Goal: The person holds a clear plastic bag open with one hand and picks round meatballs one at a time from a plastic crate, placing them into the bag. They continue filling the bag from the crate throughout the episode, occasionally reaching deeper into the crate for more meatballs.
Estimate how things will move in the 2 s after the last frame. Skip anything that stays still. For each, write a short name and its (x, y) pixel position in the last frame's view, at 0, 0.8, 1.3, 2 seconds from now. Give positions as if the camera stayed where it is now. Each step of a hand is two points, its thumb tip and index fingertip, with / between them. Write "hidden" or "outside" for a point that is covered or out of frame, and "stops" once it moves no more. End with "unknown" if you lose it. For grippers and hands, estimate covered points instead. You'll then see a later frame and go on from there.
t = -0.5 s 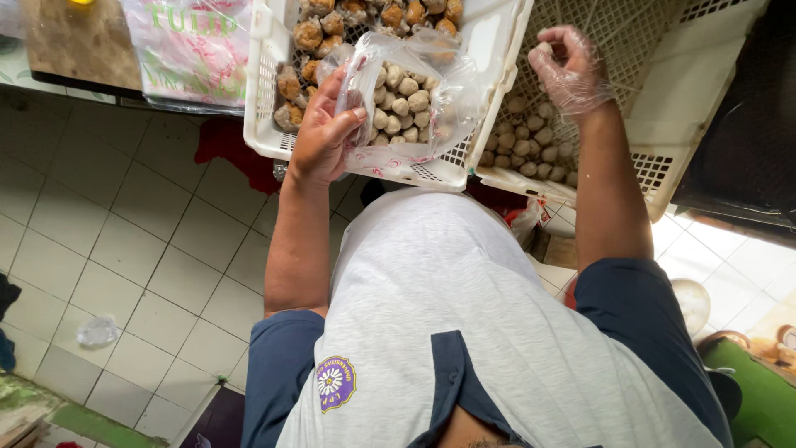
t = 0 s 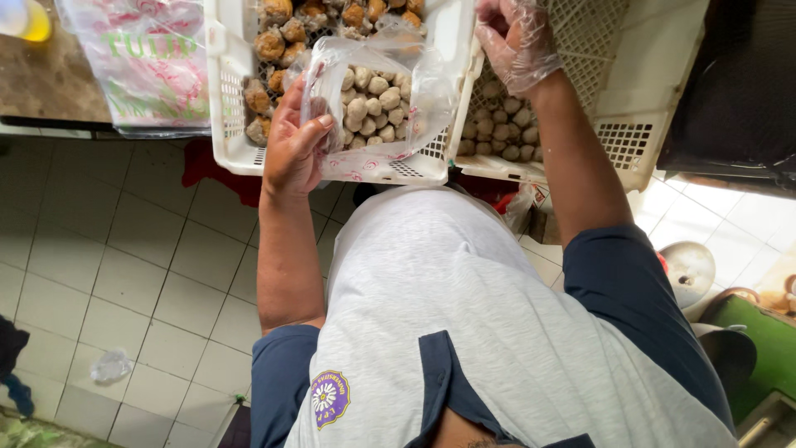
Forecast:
round grey meatball: (471, 51) (397, 90) hidden hidden
right hand: (473, 26)/(473, 19) (420, 112)/(408, 80) (516, 84)/(512, 63) (461, 83)/(451, 76)

